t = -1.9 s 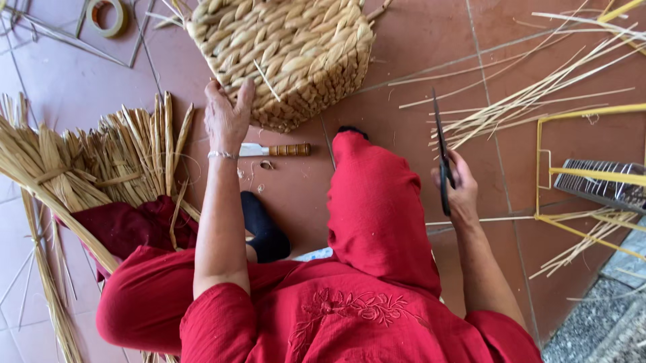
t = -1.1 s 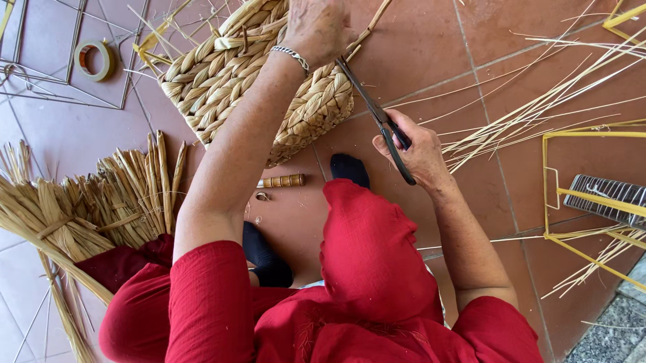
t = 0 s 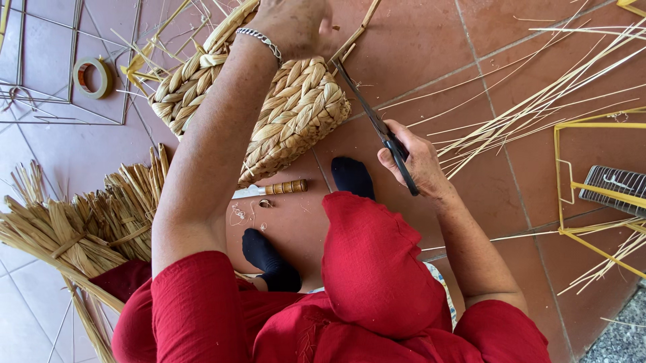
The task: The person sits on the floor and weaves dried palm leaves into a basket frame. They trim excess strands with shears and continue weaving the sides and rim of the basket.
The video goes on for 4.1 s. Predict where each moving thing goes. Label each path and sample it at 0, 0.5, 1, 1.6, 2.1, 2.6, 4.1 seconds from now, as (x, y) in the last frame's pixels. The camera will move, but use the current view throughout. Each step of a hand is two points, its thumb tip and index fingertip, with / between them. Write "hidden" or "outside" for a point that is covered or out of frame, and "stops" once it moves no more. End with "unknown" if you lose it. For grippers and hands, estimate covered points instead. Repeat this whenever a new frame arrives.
black-handled shears: (385, 132) (377, 125) (372, 121) (371, 120) (341, 92) (300, 80) (340, 72)
left hand: (321, 32)/(318, 32) (323, 31)/(311, 37) (247, 18)/outside (253, 36)/(245, 35) unknown
right hand: (375, 150)/(385, 121) (366, 141)/(375, 112) (364, 136)/(368, 108) (367, 140)/(375, 110) (341, 133)/(349, 79) (308, 114)/(304, 57) (342, 113)/(348, 63)

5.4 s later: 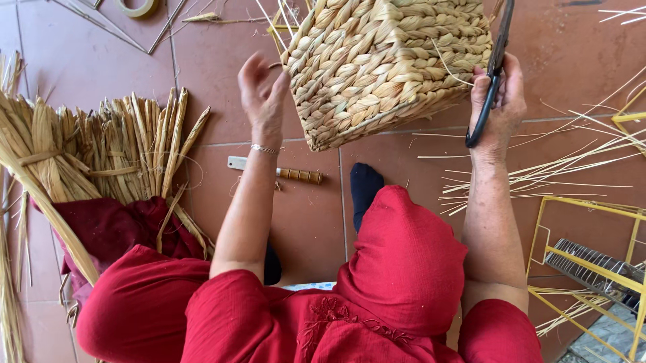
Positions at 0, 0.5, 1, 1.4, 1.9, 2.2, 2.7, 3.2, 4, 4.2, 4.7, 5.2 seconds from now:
woven basket with yellow frame: (384, 63) (366, 63) (347, 85) (354, 85) stops
black-handled shears: (495, 69) (481, 79) (444, 136) (457, 152) (443, 139) (440, 141) (447, 116) (435, 107) (440, 118) (435, 116) (427, 114) (455, 109)
left hand: (293, 78)/(273, 61) (302, 101)/(292, 89) (305, 100)/(275, 65) (404, 94)/(415, 88) (399, 87)/(401, 84) (398, 59)/(394, 64) (377, 60)/(375, 56) (379, 56)/(376, 53) (349, 81)/(346, 75) (355, 75)/(349, 76) (365, 65)/(357, 69) (222, 50)/(226, 46)
right hand: (481, 75)/(500, 52) (473, 90)/(486, 69) (439, 146)/(443, 130) (441, 178)/(470, 147) (434, 167)/(458, 129) (432, 163)/(458, 128) (437, 146)/(465, 109) (440, 134)/(454, 96) (435, 151)/(458, 106) (431, 150)/(451, 105) (429, 141)/(445, 103) (442, 139)/(463, 107)

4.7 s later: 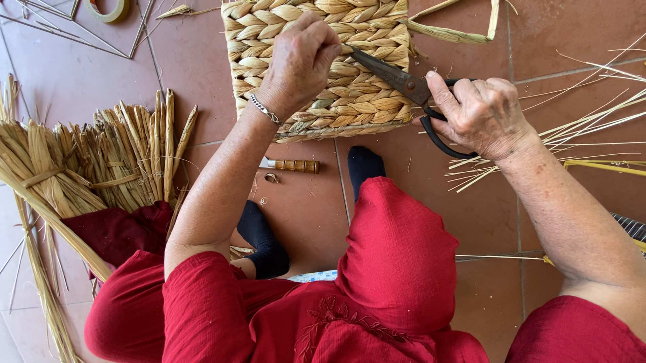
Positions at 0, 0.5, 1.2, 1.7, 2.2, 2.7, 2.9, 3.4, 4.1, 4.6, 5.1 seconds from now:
black-handled shears: (416, 90) (446, 80) (354, 124) (326, 123) (328, 124) (387, 95) (410, 102) (408, 113) (363, 105) (421, 76) (450, 88)
left hand: (336, 43)/(329, 48) (182, 46)/(185, 42) (259, 110)/(254, 109) (258, 113)/(252, 111) (256, 111)/(249, 111) (221, 103)/(217, 105) (253, 92)/(252, 82) (304, 70)/(305, 71) (297, 70)/(292, 72) (288, 30)/(292, 23) (246, 46)/(243, 48)
right hand: (421, 119)/(434, 75) (433, 117)/(455, 77) (374, 154)/(361, 108) (358, 144)/(328, 105) (355, 147)/(332, 108) (388, 132)/(396, 82) (406, 138)/(422, 88) (408, 149)/(424, 98) (379, 132)/(374, 88) (415, 115)/(434, 65) (438, 120)/(458, 81)

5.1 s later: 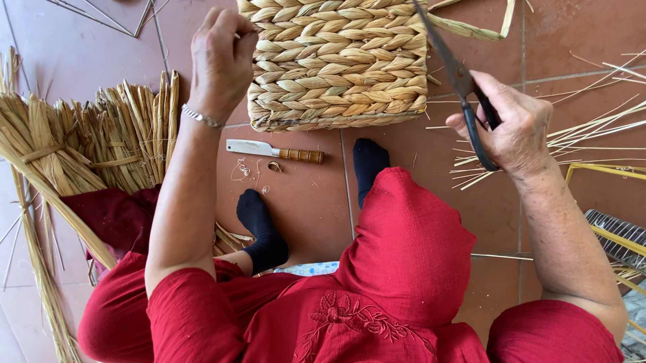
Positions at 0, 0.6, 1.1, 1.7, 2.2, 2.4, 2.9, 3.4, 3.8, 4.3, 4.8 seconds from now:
woven basket with yellow frame: (336, 63) (336, 63) (336, 63) (380, 36) (412, 37) (400, 46) (392, 44) (364, 49) (366, 59) stops
black-handled shears: (461, 83) (460, 125) (469, 93) (417, 52) (510, 20) (537, 34) (498, 58) (377, 64) (367, 74) (361, 83) (356, 84)
left hand: (257, 29)/(254, 30) (355, 75)/(353, 74) (223, 60)/(219, 54) (355, 125)/(324, 72) (339, 90)/(330, 70) (330, 102)/(305, 66) (334, 116)/(293, 74) (303, 109)/(275, 85) (264, 50)/(252, 36) (269, 57)/(261, 61) (275, 58)/(264, 60)
right hand: (447, 115)/(471, 76) (446, 159)/(473, 115) (452, 129)/(482, 89) (388, 103)/(440, 42) (471, 68)/(529, 15) (502, 65)/(541, 17) (480, 79)/(497, 47) (376, 101)/(392, 43) (372, 110)/(379, 57) (376, 109)/(371, 65) (374, 106)/(363, 64)

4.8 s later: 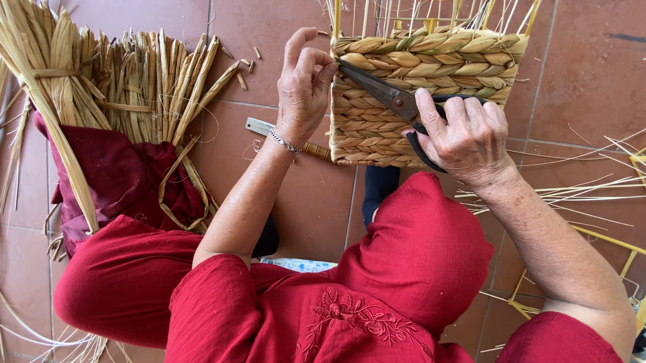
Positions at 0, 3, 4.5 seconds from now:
woven basket with yellow frame: (422, 91) (401, 112) (383, 119)
black-handled shears: (406, 106) (439, 151) (481, 166)
right hand: (413, 129)/(420, 90) (417, 163)/(462, 146) (492, 183)/(464, 167)

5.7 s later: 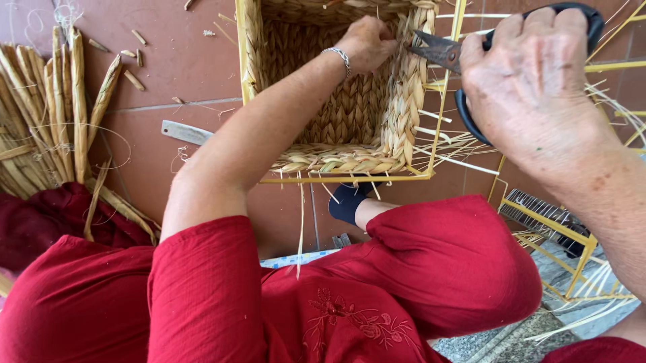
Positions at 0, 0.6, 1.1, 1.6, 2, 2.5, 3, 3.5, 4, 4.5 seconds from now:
black-handled shears: (456, 56) (445, 51) (441, 46) (474, 30) (465, 14) (443, 6) (442, 8) (428, 2) (424, 4) (419, 12)
left hand: (393, 46)/(387, 51) (406, 39)/(406, 39) (414, 33)/(406, 35) (375, 45)/(369, 39) (378, 13)/(378, 21) (377, 18)/(379, 21) (346, 27)/(342, 27) (334, 4)/(335, 11) (333, 16)/(338, 19) (327, 13)/(329, 17)
right hand: (492, 74)/(503, 57) (473, 55)/(489, 41) (469, 66)/(475, 47) (480, 66)/(503, 10) (453, 40)/(478, 18) (435, 23)/(469, 16) (437, 36)/(451, 8) (410, 15)/(439, 18) (408, 16)/(447, 25) (397, 24)/(435, 39)

